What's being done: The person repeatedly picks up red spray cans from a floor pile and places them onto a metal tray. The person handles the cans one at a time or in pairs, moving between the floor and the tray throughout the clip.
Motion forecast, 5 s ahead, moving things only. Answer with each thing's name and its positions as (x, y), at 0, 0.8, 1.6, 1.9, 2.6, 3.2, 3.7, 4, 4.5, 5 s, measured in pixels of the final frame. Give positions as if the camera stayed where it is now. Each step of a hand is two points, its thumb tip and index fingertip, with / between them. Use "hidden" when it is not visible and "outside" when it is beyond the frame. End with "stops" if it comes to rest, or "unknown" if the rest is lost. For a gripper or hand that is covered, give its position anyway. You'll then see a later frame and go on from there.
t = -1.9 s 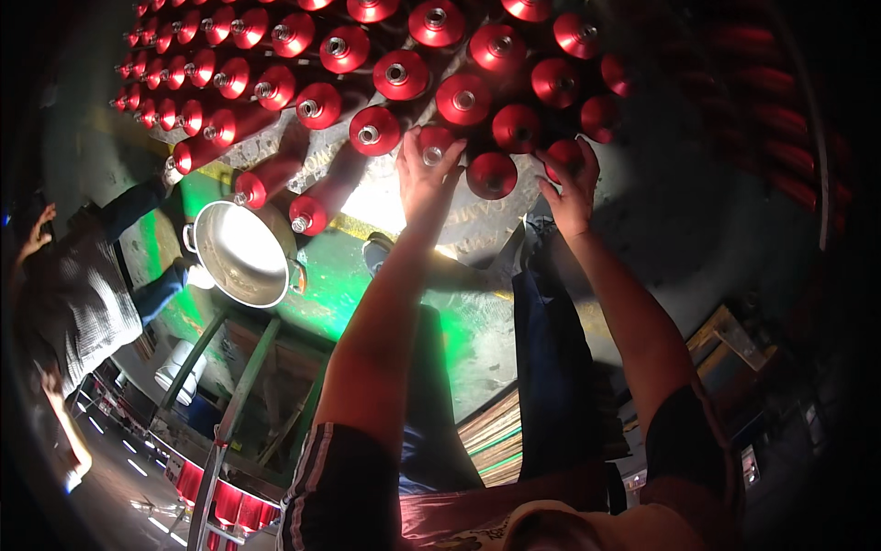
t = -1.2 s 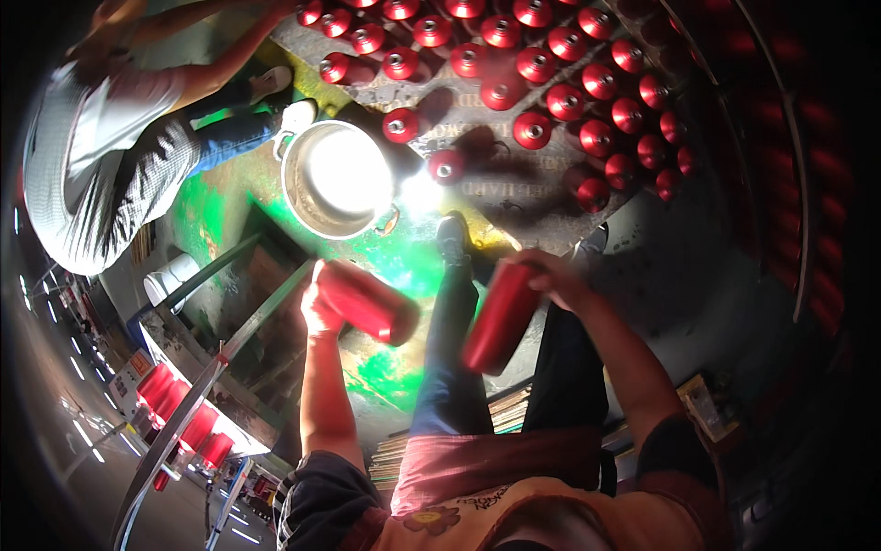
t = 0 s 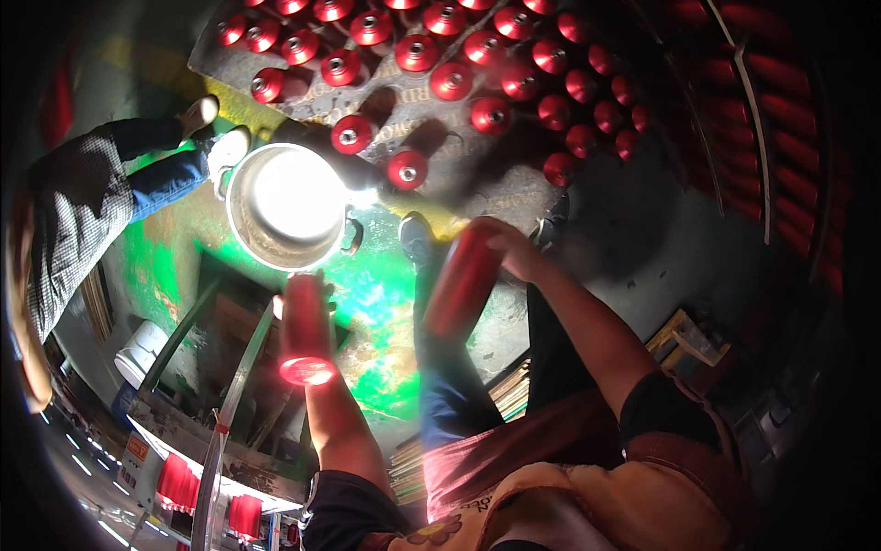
red spray can: (306, 328) (470, 202) (479, 200) stops
red spray can: (464, 280) (540, 214) stops
red spray can: (490, 114) (490, 114) (485, 114) (471, 137) (246, 351) (246, 390) (482, 315) (490, 244) (503, 238) hidden
red spray can: (559, 169) (559, 169) (530, 149) (548, 149) (340, 337) (364, 339) (624, 228) (588, 199) (573, 202) (602, 249)
left hand: (280, 293)/(299, 271) (482, 218)/(488, 203) (488, 138)/(501, 118) (452, 174)/(445, 142) (226, 315)/(237, 293) (234, 351)/(235, 325) (451, 309)/(434, 291) (501, 244)/(495, 229) (512, 236)/(515, 228) (487, 202)/(465, 184)
right hand: (487, 246)/(470, 225) (532, 237)/(530, 228) (526, 170)/(511, 158) (543, 175)/(532, 156) (324, 268)/(301, 268) (361, 255)/(333, 265) (634, 226)/(638, 203) (574, 213)/(575, 199) (561, 202)/(559, 195) (538, 230)/(532, 215)

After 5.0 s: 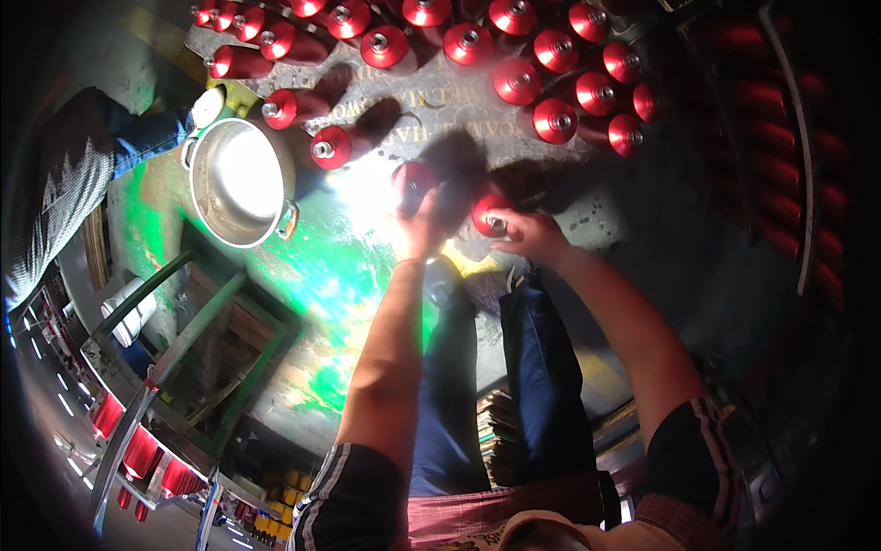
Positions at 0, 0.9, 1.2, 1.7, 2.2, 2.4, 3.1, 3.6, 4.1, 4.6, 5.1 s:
red spray can: (414, 183) (277, 536) outside outside outside outside (222, 531) (224, 531) (243, 532) (216, 515) (205, 508)
red spray can: (493, 215) (497, 494) (350, 543) (303, 544) outside (244, 550) (221, 528) (226, 522) (224, 521) (205, 510) (204, 508)
red spray can: hidden hidden outside outside (313, 547) (298, 545) (247, 526) (246, 529) (265, 532) (234, 510) (221, 501)
red spray can: (559, 263) (588, 485) (450, 549) (329, 550) hidden hidden hidden (238, 535) (230, 531) (222, 524) (215, 518)
left hand: (435, 194)/(407, 170) (301, 514)/(285, 505) outside outside (288, 540)/(285, 540) (274, 539)/(270, 539) (229, 517)/(225, 516) (230, 521)/(224, 517) (249, 523)/(246, 521) (222, 503)/(220, 503) (209, 495)/(206, 494)
right hand: (498, 238)/(494, 218) (515, 481)/(509, 466) (385, 539)/(355, 528) (314, 545)/(303, 536) outside outside/(247, 549) (225, 532)/(219, 524) (232, 530)/(225, 521) (227, 527)/(222, 520) (209, 515)/(204, 510) (206, 512)/(203, 508)

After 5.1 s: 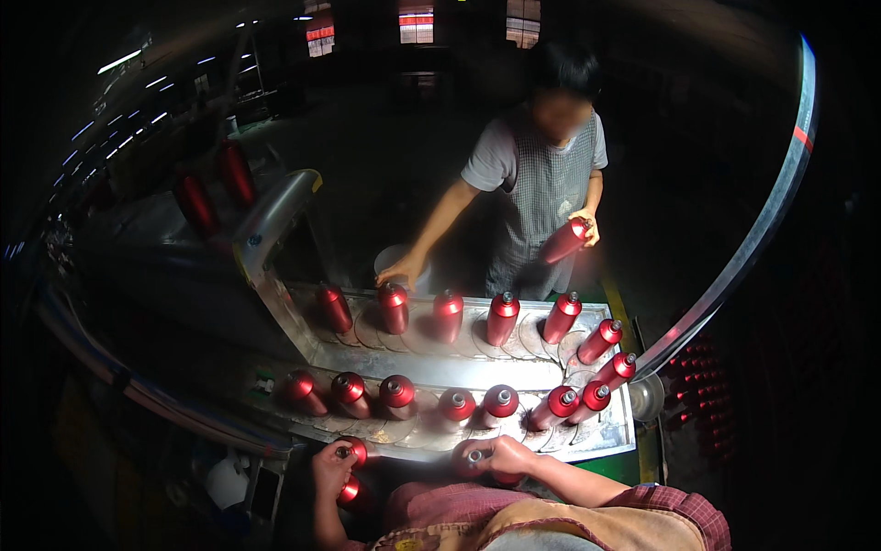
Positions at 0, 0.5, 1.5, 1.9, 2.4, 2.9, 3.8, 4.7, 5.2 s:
red spray can: (351, 452) (320, 453) (353, 428) (422, 409) (746, 346) stops
red spray can: (472, 459) (438, 456) (505, 457) (537, 461) (521, 484) (466, 440) (512, 419) (534, 421) (523, 406)
red spray can: (350, 489) (327, 494) (344, 483) (385, 463) (311, 410) (345, 421) (392, 423) (460, 409) (460, 409)
red spray can: (525, 482) (490, 475) (548, 481) (564, 487) (506, 478) (444, 461) (487, 421) (544, 414) (526, 401)
left hand: (356, 457)/(351, 448) (315, 459)/(310, 450) (358, 431)/(354, 420) (422, 410)/(419, 395) (301, 362)/(300, 358) (368, 421)/(357, 407) (445, 415)/(431, 403) (580, 416)/(579, 404) (688, 463)/(688, 459)
right hand: (475, 464)/(462, 457) (438, 463)/(428, 452) (513, 464)/(505, 453) (548, 471)/(541, 459) (535, 492)/(520, 479) (480, 450)/(463, 434) (531, 394)/(523, 379) (608, 404)/(610, 391) (689, 456)/(686, 452)

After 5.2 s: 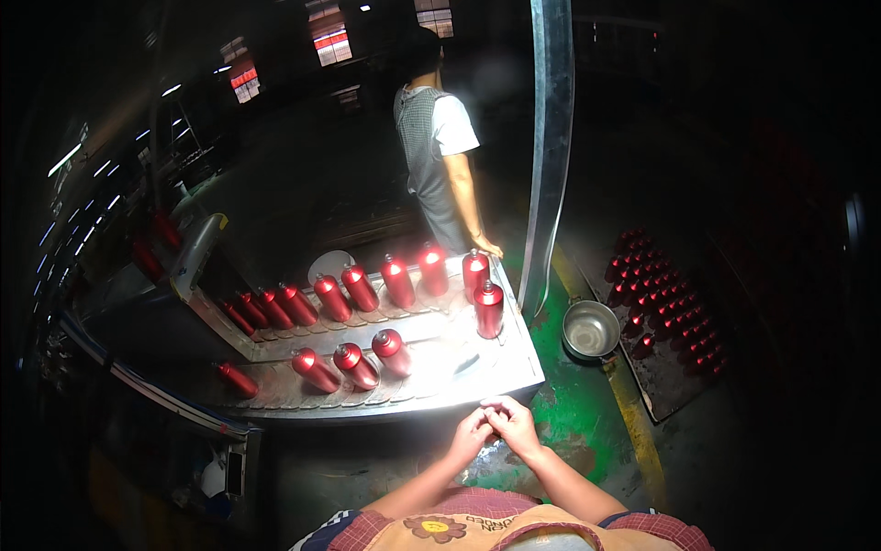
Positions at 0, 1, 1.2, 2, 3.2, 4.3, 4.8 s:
left hand: (496, 423)/(502, 417) (649, 359)/(652, 353) (683, 331)/(679, 341) (713, 336)/(716, 336) (721, 342)/(722, 345) (681, 344)/(686, 340) (688, 355)/(697, 350)
right hand: (490, 414)/(486, 406) (639, 361)/(639, 352) (667, 345)/(665, 334) (700, 350)/(696, 334) (711, 355)/(703, 345) (707, 391)/(710, 382) (692, 369)/(695, 355)

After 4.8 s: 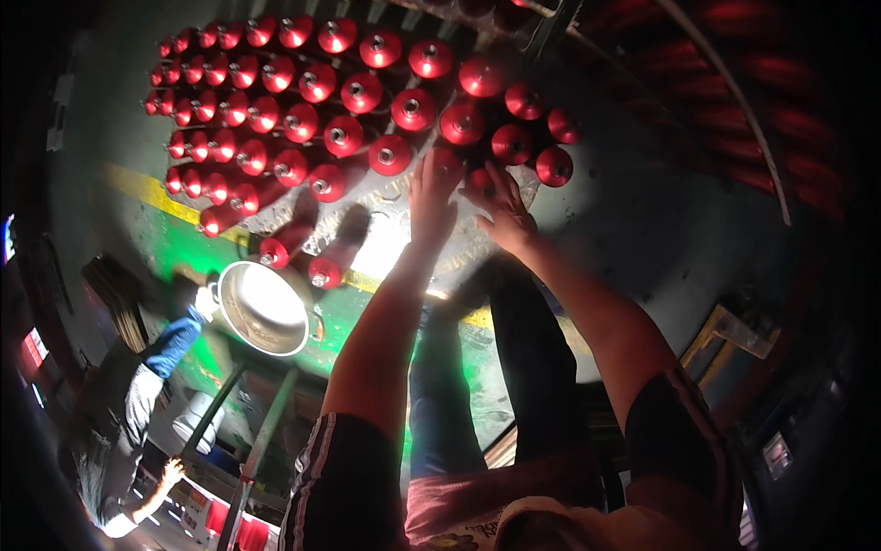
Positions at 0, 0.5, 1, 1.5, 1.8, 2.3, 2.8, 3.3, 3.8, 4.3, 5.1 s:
red spray can: (442, 167) (434, 197) (318, 415) (248, 431) (286, 418) (402, 241) (416, 246) stops
red spray can: (482, 182) (493, 201) (405, 413) (271, 430) (363, 377) (501, 224) (502, 250) stops
red spray can: (391, 154) (391, 154) (391, 154) (391, 154) (391, 154) (391, 154) (391, 154) (386, 149) (304, 316) (231, 420) (334, 369)
red spray can: (553, 167) (553, 167) (553, 167) (553, 167) (553, 167) (553, 167) (553, 167) (557, 169) (564, 230) (250, 442) (432, 344)
left hand: (447, 201)/(462, 169) (452, 218)/(454, 197) (273, 415)/(276, 391) (249, 411)/(243, 398) (268, 404)/(272, 387) (425, 246)/(418, 230) (420, 241)/(417, 220) (411, 165)/(408, 142) (256, 337)/(253, 311) (235, 405)/(233, 390) (306, 368)/(309, 352)
right hand: (479, 219)/(465, 188) (498, 222)/(480, 205) (417, 358)/(393, 351) (249, 390)/(241, 395) (359, 330)/(349, 324) (493, 243)/(482, 232) (519, 249)/(519, 228) (539, 187)/(539, 164) (610, 241)/(614, 199) (246, 391)/(233, 390) (453, 344)/(439, 329)

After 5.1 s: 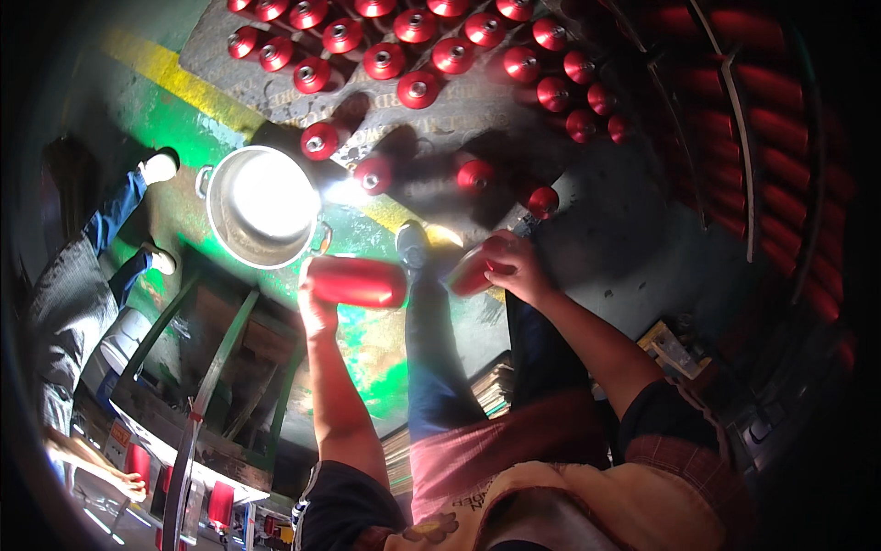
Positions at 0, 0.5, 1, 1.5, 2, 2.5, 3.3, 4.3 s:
red spray can: (475, 176) (475, 176) (475, 176) (465, 179) (461, 324) outside (389, 540) (274, 536)
red spray can: (542, 202) (542, 202) (542, 202) (535, 200) (581, 225) (435, 422) (340, 510) (259, 534)
red spray can: (355, 282) (430, 201) (446, 204) hidden hidden hidden (411, 543) (293, 540)
red spray can: (478, 267) (504, 230) (500, 234) (532, 244) (586, 303) (499, 447) (366, 526) (269, 549)
left hand: (315, 279)/(319, 263) (443, 214)/(444, 197) (454, 196)/(453, 183) (467, 199)/(463, 191) (455, 343)/(460, 315) (379, 531)/(361, 529) (391, 530)/(388, 531) (277, 528)/(274, 527)
right hand: (487, 274)/(481, 256) (494, 246)/(486, 243) (479, 245)/(476, 239) (528, 213)/(534, 201) (586, 250)/(593, 238) (462, 422)/(455, 421) (347, 513)/(341, 511) (262, 539)/(257, 535)

